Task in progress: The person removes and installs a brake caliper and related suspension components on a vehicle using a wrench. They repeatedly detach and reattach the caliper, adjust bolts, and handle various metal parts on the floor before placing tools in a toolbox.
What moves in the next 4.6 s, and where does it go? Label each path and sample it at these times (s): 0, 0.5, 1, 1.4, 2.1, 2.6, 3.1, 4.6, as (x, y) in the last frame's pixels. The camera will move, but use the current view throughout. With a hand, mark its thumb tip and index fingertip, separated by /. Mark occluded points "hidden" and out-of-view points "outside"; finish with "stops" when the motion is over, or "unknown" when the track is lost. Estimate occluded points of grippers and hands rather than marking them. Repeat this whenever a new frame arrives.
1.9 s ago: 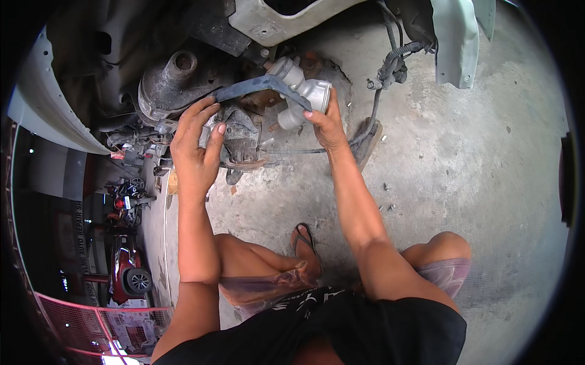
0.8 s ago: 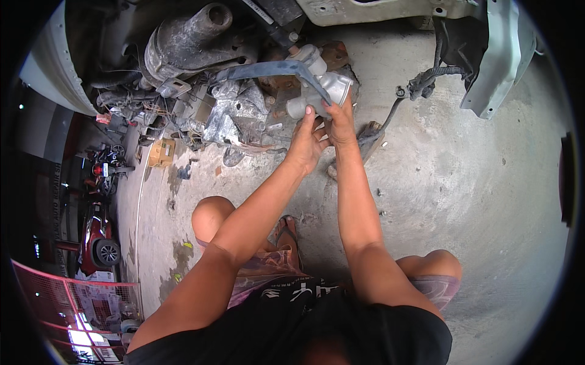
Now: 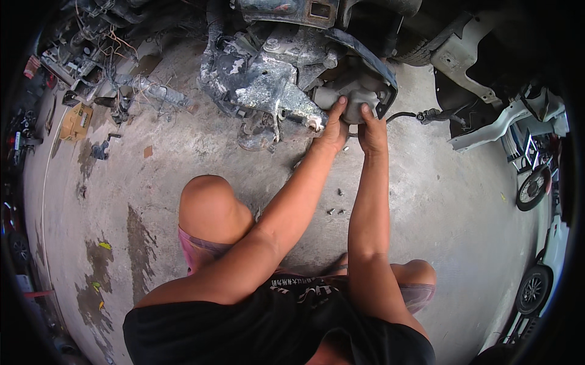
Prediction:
silver steering gearbox with bracket and jointed shaft: (356, 94) (357, 101) (363, 106) (361, 106) (358, 106) (364, 103) (364, 102) (379, 121)
left hand: (345, 99)/(341, 85) (346, 98)/(346, 86) (342, 102)/(349, 93) (339, 104)/(345, 97) (337, 106)/(348, 98) (343, 103)/(345, 97) (343, 103)/(343, 96) (352, 119)/(364, 110)
right hand: (362, 105)/(366, 89) (397, 123)/(374, 89) (402, 93)/(375, 79) (391, 87)/(372, 79) (396, 85)/(376, 78) (401, 88)/(378, 79) (402, 85)/(379, 77) (402, 94)/(390, 72)

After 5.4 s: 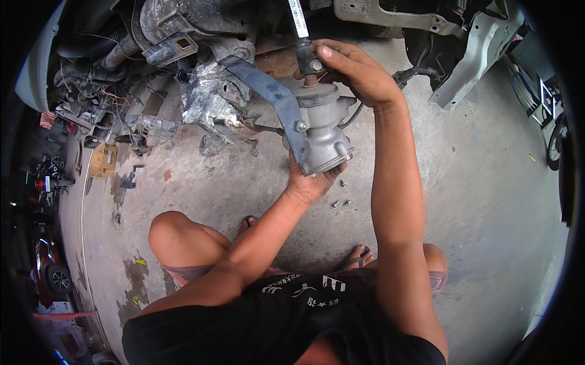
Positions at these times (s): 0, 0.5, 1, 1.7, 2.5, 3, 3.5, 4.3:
silver steering gearbox with bracket and jointed shaft: (316, 123) (302, 142) (279, 181) (200, 215) (167, 202) stops
dark steering gearbox with rusty yoke: (137, 146) (137, 146) (137, 146) (137, 146) (137, 146) hidden hidden (100, 197)
left hand: (288, 144)/(332, 131) (277, 159)/(303, 151) (258, 197)/(271, 192) (192, 200)/(194, 197) (140, 179)/(139, 176) (158, 151)/(152, 147) (137, 157)/(134, 156) (80, 180)/(78, 180)
right hand: (317, 50)/(300, 54) (295, 73)/(287, 75) (281, 128)/(275, 124) (225, 210)/(227, 204) (232, 165)/(239, 146) (228, 171)/(231, 148) (229, 172)/(232, 148) (216, 183)/(222, 174)

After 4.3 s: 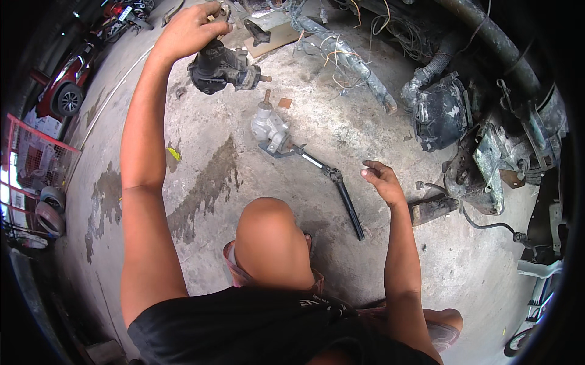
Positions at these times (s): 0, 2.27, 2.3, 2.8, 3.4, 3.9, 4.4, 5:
dark steering gearbox with rusty yoke: (222, 68) (502, 208) (502, 208) (492, 190) (479, 220) (469, 206) (485, 201) (483, 189)
left hand: (223, 26)/(215, 23) (522, 175)/(517, 157) (521, 175)/(516, 158) (477, 237)/(480, 218) (478, 214)/(467, 212) (471, 227)/(467, 215) (477, 209)/(475, 193) (482, 177)/(467, 177)
right hand: (362, 172)/(365, 165) (482, 205)/(477, 184) (483, 205)/(478, 185) (489, 201)/(486, 181) (486, 220)/(477, 208) (481, 198)/(463, 191) (484, 215)/(482, 202) (501, 199)/(487, 185)

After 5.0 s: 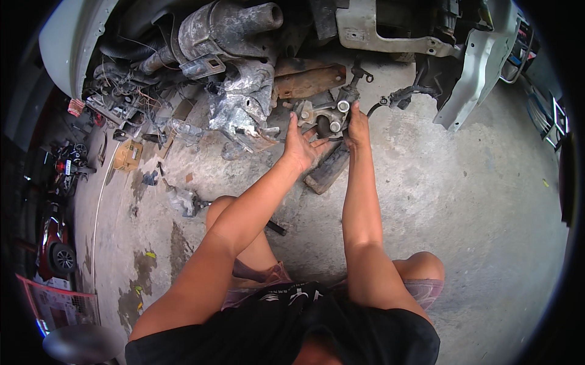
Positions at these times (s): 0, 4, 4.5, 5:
dark steering gearbox with rusty yoke: (327, 113) (341, 124) (336, 125) (322, 118)
right hand: (356, 100)/(340, 105) (372, 123)/(357, 109) (372, 122)/(354, 109) (357, 110)/(342, 101)

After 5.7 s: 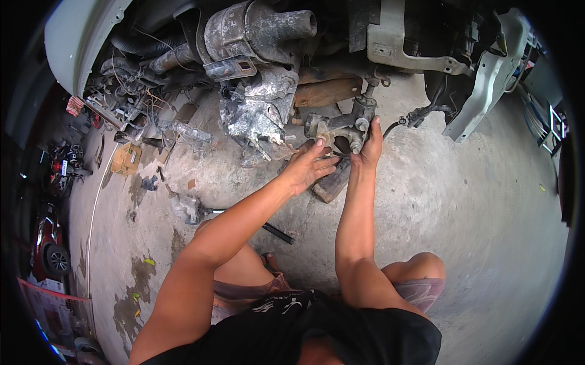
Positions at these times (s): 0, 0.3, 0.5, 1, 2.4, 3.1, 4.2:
left hand: (320, 139)/(325, 144) (312, 121)/(328, 125) (309, 125)/(322, 121) (310, 133)/(325, 132) (301, 122)/(322, 124) (294, 123)/(337, 135) (317, 118)/(348, 125)
right hand: (378, 118)/(364, 110) (377, 112)/(362, 109) (380, 101)/(360, 95) (345, 76)/(350, 82) (361, 80)/(353, 76) (355, 98)/(349, 106) (375, 120)/(373, 121)

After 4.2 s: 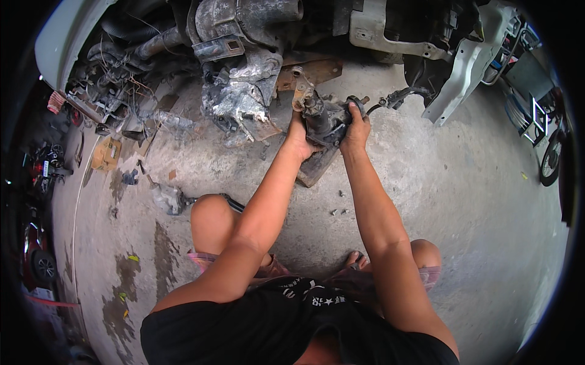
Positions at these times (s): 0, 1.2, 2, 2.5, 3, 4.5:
silver steering gearbox with bracket and jointed shaft: (169, 199) (169, 199) (169, 199) (169, 199) (169, 199) (171, 212)
dark steering gearbox with rusty yoke: (324, 119) (314, 101) (281, 193) (198, 161) (194, 169) (194, 169)
left hand: (296, 102)/(326, 108) (294, 105)/(307, 88) (259, 209)/(270, 169) (197, 168)/(186, 160) (150, 167)/(143, 168) (148, 194)/(146, 202)
right hand: (354, 103)/(352, 104) (346, 90)/(347, 94) (303, 215)/(302, 214) (325, 209)/(328, 200) (310, 215)/(314, 204) (259, 239)/(263, 231)

